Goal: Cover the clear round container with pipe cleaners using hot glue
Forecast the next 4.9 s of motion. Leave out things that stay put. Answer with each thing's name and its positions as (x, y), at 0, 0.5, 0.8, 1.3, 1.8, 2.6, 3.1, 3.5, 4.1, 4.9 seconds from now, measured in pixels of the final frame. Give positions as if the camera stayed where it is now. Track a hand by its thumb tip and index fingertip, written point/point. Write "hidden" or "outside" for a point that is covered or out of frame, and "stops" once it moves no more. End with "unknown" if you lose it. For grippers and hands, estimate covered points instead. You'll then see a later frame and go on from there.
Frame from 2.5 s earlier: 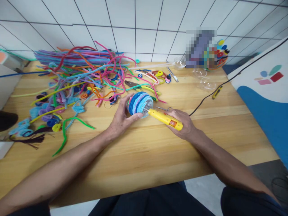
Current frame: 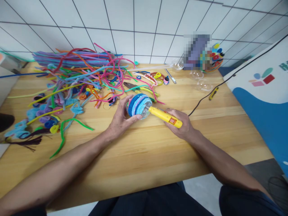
yellow hot glue gun: (166, 118) (167, 116) (165, 119) (182, 95) (184, 92) (187, 94) stops
left hand: (141, 118)/(133, 96) (141, 118)/(133, 96) (141, 117)/(133, 96) (140, 116)/(132, 97) (143, 111)/(135, 97) (144, 113)/(137, 97) (141, 113)/(137, 98) stops
right hand: (163, 120)/(161, 115) (164, 119)/(162, 115) (163, 120)/(161, 117) (177, 100)/(175, 100) (180, 96)/(184, 93) (147, 106)/(146, 97) (146, 106)/(146, 98) (145, 106)/(145, 98) (143, 106)/(144, 100) (143, 108)/(144, 100)

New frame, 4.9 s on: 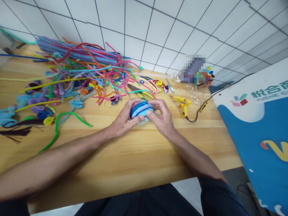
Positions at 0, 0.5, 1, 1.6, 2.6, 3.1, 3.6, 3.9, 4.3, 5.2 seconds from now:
right hand: (146, 111)/(147, 104) (190, 91)/(190, 88) (194, 100)/(194, 101) (199, 96)/(200, 98) (206, 94)/(203, 96) (206, 98)/(204, 101) (199, 99)/(199, 100) (208, 93)/(208, 91) (150, 111)/(150, 102) (147, 112)/(147, 103)

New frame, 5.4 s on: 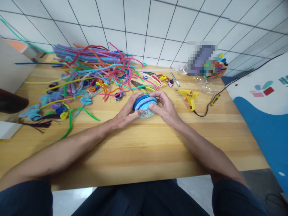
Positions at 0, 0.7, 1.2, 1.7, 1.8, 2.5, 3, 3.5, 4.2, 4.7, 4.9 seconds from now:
left hand: (143, 113)/(144, 94) (143, 111)/(143, 94) (143, 110)/(139, 92) (141, 106)/(137, 90) (141, 107)/(137, 89) (141, 107)/(139, 91) (139, 108)/(139, 91) (141, 108)/(140, 91) (142, 107)/(141, 91) (144, 108)/(142, 91) (145, 107)/(143, 90)
right hand: (149, 105)/(149, 97) (147, 105)/(149, 98) (151, 101)/(151, 94) (151, 102)/(150, 94) (151, 102)/(150, 95) (150, 103)/(150, 97) (150, 103)/(150, 97) (150, 104)/(150, 97) (152, 101)/(152, 96) (187, 107)/(192, 113) (188, 104)/(194, 101)

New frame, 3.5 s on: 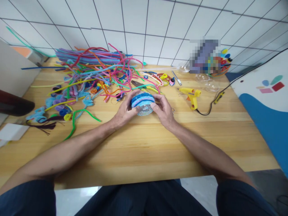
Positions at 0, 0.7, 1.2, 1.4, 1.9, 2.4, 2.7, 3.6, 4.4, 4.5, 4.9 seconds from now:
yellow hot glue gun: (192, 95) (192, 95) (192, 95) (192, 93) (191, 93) (171, 114) (170, 117) (170, 114) (172, 111) (173, 111) (172, 109)
right hand: (151, 104)/(151, 97) (153, 101)/(153, 95) (189, 106)/(194, 111) (190, 102)/(196, 100) (181, 102)/(181, 99) (168, 118)/(165, 112) (168, 120)/(165, 114) (166, 119)/(165, 112) (165, 117)/(167, 114) (165, 118)/(168, 114) (166, 116)/(167, 117)

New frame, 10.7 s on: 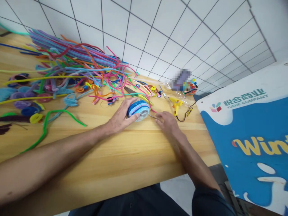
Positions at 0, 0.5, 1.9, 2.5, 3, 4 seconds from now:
small metal scissors: (155, 118) (157, 114) (146, 115) stops
right hand: (158, 118)/(157, 116) (157, 116)/(156, 117) (142, 119)/(144, 124) stops

